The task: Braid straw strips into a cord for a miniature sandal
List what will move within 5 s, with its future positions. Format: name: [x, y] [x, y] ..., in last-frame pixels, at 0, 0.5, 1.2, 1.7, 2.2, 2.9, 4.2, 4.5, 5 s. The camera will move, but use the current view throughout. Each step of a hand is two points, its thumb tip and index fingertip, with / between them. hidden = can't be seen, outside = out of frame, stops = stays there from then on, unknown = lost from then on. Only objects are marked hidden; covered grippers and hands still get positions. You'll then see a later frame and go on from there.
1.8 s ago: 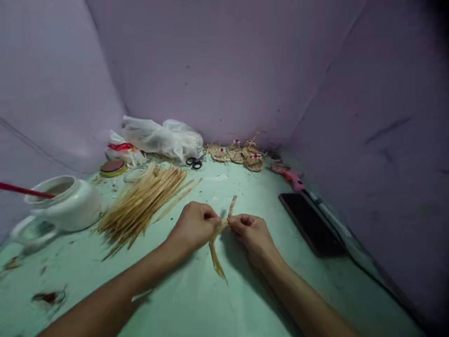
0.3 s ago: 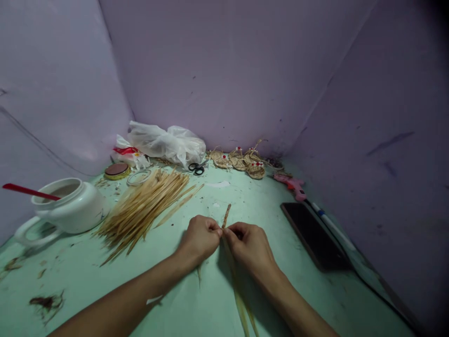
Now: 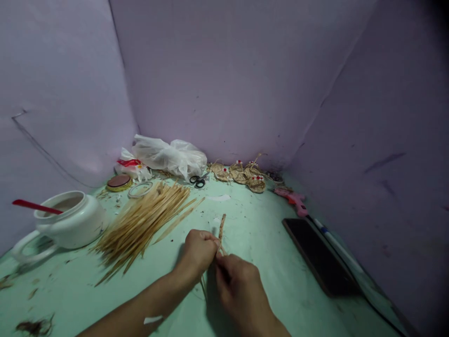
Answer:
braided straw cord: [220, 243] [221, 243] [234, 260] [221, 243] [228, 249] [231, 249] [224, 252] [219, 250] [227, 258]
left hand: [218, 247]/[222, 249] [219, 249]/[220, 253] [231, 273]/[227, 281] [225, 239]/[217, 254] [226, 253]/[225, 264] [229, 281]/[235, 276] [219, 254]/[221, 260] [216, 250]/[216, 255] [223, 260]/[224, 266]
right hand: [216, 264]/[209, 265] [238, 235]/[233, 247] [228, 239]/[230, 253] [235, 231]/[224, 242] [225, 252]/[226, 264] [228, 244]/[230, 249] [226, 254]/[223, 260] [218, 272]/[206, 266] [234, 241]/[234, 238]

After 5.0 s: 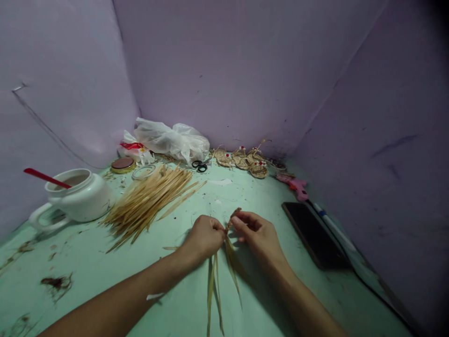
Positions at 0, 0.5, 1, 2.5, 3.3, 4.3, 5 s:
braided straw cord: [227, 233] [244, 242] [229, 229] [225, 227] [223, 229] [240, 232] [227, 223]
left hand: [222, 235]/[223, 241] [244, 248]/[244, 262] [227, 233]/[228, 239] [228, 232]/[225, 241] [218, 229]/[221, 233] [240, 242]/[231, 252] [225, 228]/[223, 238]
right hand: [234, 217]/[234, 216] [234, 219]/[237, 230] [227, 234]/[227, 244] [221, 231]/[222, 239] [225, 233]/[221, 239] [235, 214]/[235, 224] [223, 229]/[222, 236]

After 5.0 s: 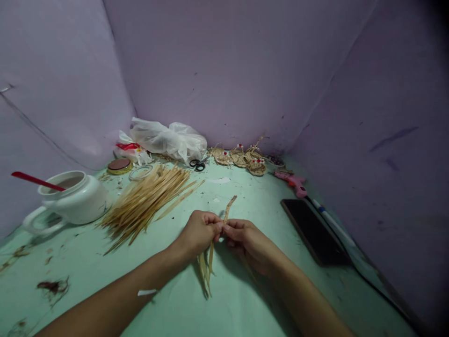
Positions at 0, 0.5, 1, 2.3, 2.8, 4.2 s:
braided straw cord: [225, 222] [226, 224] [230, 223] [218, 227] [237, 238] [228, 223]
left hand: [223, 227]/[221, 236] [219, 225]/[218, 225] [233, 255]/[234, 253] unknown
right hand: [220, 228]/[220, 235] [227, 224]/[226, 231] [228, 222]/[227, 226] [213, 250]/[208, 252] [243, 211]/[238, 218] [229, 222]/[227, 226]

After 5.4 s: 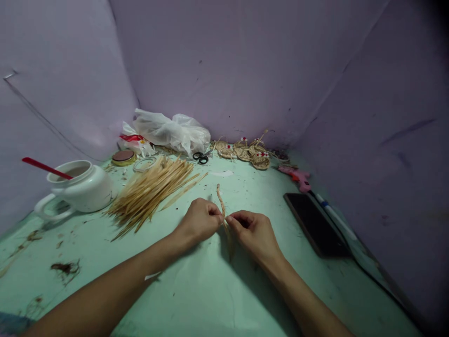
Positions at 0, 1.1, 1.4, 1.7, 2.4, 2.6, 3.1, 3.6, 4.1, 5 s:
braided straw cord: [224, 218] [228, 221] [227, 219] [230, 213] [224, 218] [222, 217] [220, 217] [217, 214] [226, 219] [289, 204]
left hand: [220, 219]/[221, 226] [224, 224]/[226, 230] [221, 217]/[220, 222] [227, 225]/[231, 230] [221, 225]/[225, 229] [217, 227]/[217, 232] [215, 222]/[218, 226] [216, 220]/[217, 221] [219, 227]/[221, 231] [212, 190]/[208, 191]
right hand: [229, 218]/[225, 222] [224, 224]/[226, 235] [226, 220]/[225, 228] [229, 219]/[228, 226] [220, 218]/[221, 228] [219, 222]/[218, 219] [224, 225]/[220, 232] [218, 234]/[214, 228] [220, 225]/[225, 231] [269, 206]/[267, 207]

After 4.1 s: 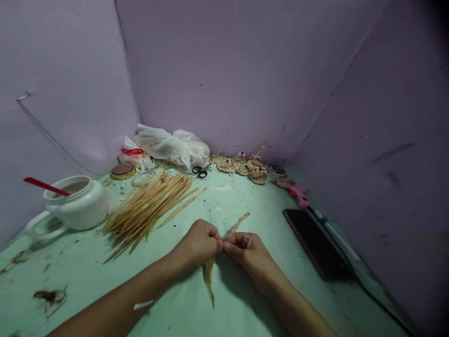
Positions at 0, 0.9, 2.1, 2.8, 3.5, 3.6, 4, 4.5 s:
braided straw cord: [226, 239] [289, 225] [223, 224] [228, 224] [226, 225] [227, 225] [226, 227] [223, 227]
single straw strip: [181, 207] [181, 207] [196, 196] [199, 228] [166, 238] [167, 238] [157, 238] [174, 237]
left hand: [219, 247]/[221, 251] [212, 209]/[208, 209] [191, 191]/[192, 191] [194, 222]/[191, 224] [219, 228]/[222, 226] [224, 237]/[227, 242] [220, 241]/[222, 246] [222, 235]/[222, 238]
right hand: [220, 246]/[226, 252] [270, 228]/[268, 228] [218, 229]/[224, 237] [223, 225]/[228, 235] [221, 230]/[227, 235] [220, 231]/[225, 235] [221, 234]/[219, 232] [228, 236]/[224, 242]

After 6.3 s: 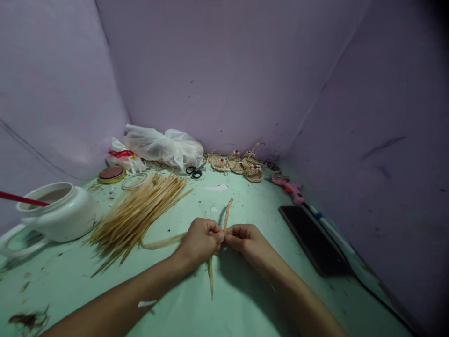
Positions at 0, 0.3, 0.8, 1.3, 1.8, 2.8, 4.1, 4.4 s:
single straw strip: [172, 241] [168, 242] [210, 234] [217, 236] [219, 236] [247, 284] [257, 293] [251, 277]
left hand: [222, 237]/[222, 244] [221, 233]/[216, 243] [206, 225]/[202, 226] [217, 235]/[216, 234] [216, 233]/[217, 239] [233, 233]/[225, 233] [231, 235]/[221, 241] [225, 235]/[220, 241]
right hand: [223, 236]/[227, 246] [225, 235]/[227, 242] [226, 232]/[226, 238] [226, 234]/[226, 239] [223, 234]/[224, 240] [222, 235]/[223, 238] [222, 238]/[219, 237] [223, 235]/[218, 238]

